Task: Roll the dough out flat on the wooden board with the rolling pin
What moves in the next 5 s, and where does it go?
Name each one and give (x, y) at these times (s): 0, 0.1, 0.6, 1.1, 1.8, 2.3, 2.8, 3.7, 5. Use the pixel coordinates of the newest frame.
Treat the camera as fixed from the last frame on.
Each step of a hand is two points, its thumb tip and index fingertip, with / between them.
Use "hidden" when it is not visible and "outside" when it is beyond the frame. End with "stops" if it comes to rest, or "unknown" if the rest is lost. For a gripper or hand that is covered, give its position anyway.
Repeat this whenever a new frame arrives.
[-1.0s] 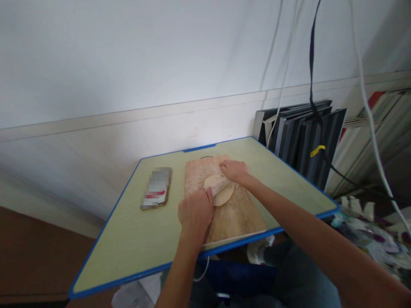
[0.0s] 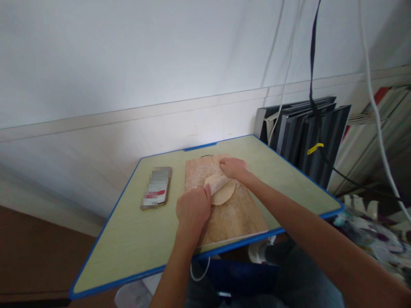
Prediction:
wooden rolling pin: (218, 183) (219, 183) (219, 182) (218, 182) (219, 183) (219, 183) (219, 183) (221, 187) (228, 195)
left hand: (208, 186)/(202, 197) (208, 186)/(202, 198) (208, 187)/(201, 197) (208, 186)/(201, 196) (208, 186)/(202, 197) (208, 186)/(202, 196) (207, 186)/(201, 197) (215, 198)/(208, 201) (222, 208)/(213, 206)

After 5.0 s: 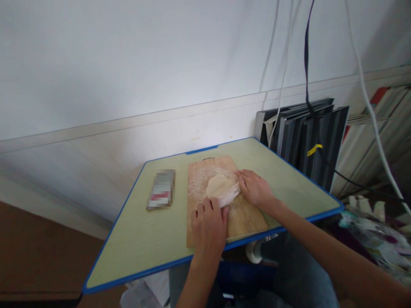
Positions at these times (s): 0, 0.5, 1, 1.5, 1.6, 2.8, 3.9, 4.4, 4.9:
wooden rolling pin: (229, 196) (231, 199) (231, 204) (225, 206) (223, 207) (240, 160) stops
flat round piece of dough: (222, 188) (222, 188) (222, 188) (222, 188) (222, 188) (221, 186) (202, 175) (216, 183) (227, 186)
left hand: (223, 208)/(215, 206) (224, 210)/(216, 209) (222, 215)/(215, 212) (215, 214)/(213, 210) (210, 208)/(210, 208) (235, 201)/(229, 184) (195, 174)/(198, 180) (219, 189)/(212, 178) (228, 196)/(228, 184)
right hand: (239, 179)/(234, 175) (246, 185)/(239, 180) (249, 186)/(242, 184) (252, 185)/(251, 190) (252, 188)/(252, 194) (243, 176)/(247, 182) stops

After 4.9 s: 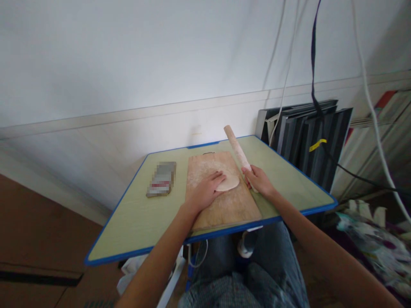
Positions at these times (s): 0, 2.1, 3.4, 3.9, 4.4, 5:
wooden rolling pin: (240, 155) (209, 179) (211, 181) (209, 175) stops
flat round piece of dough: (224, 179) (208, 178) stops
left hand: (224, 187)/(225, 176) (197, 173)/(197, 169) (197, 170)/(194, 170) (192, 167)/(193, 168) unknown
right hand: (242, 169)/(244, 176) (224, 167)/(222, 164) (224, 168)/(222, 167) (223, 165)/(221, 163) stops

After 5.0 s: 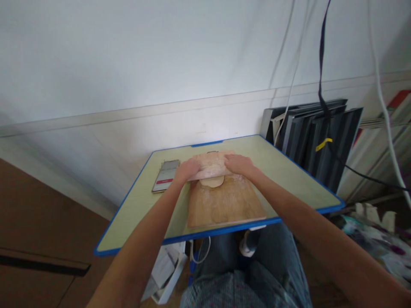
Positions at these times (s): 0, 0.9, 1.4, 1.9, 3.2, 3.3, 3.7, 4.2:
left hand: (198, 164)/(196, 165) (199, 165)/(197, 166) (199, 163)/(197, 162) (200, 164)/(197, 163) (201, 165)/(199, 164) (200, 165)/(198, 165) (199, 166)/(196, 167) (202, 168)/(202, 172)
right hand: (227, 162)/(225, 160) (227, 166)/(225, 165) (227, 164)/(225, 164) (227, 163)/(227, 167) (227, 168)/(231, 174) (227, 169)/(230, 176) (226, 170)/(229, 176) (223, 179)/(227, 179)

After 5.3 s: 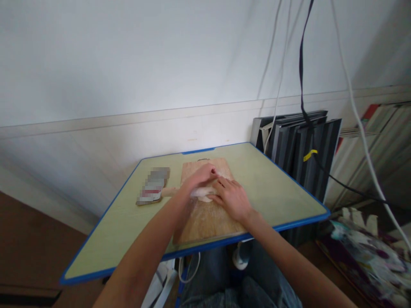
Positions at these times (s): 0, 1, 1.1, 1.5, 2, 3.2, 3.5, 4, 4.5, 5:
wooden rolling pin: (197, 192) (198, 184) (199, 183) (200, 187) (199, 182) (200, 188) (199, 183) stops
left hand: (215, 176)/(214, 178) (192, 170)/(191, 173) (192, 170)/(192, 173) (198, 176)/(196, 178) (197, 171)/(196, 175) (205, 175)/(204, 180) (204, 171)/(202, 176) (204, 168)/(201, 172) (205, 170)/(203, 174) (205, 170)/(203, 175)
right hand: (209, 196)/(213, 189) (206, 171)/(208, 172) (206, 170)/(208, 171) (209, 175)/(211, 177) (209, 169)/(211, 169) (210, 174)/(212, 179) (210, 171)/(210, 174) (207, 169)/(209, 169) (208, 171)/(209, 173) (209, 172)/(209, 173)

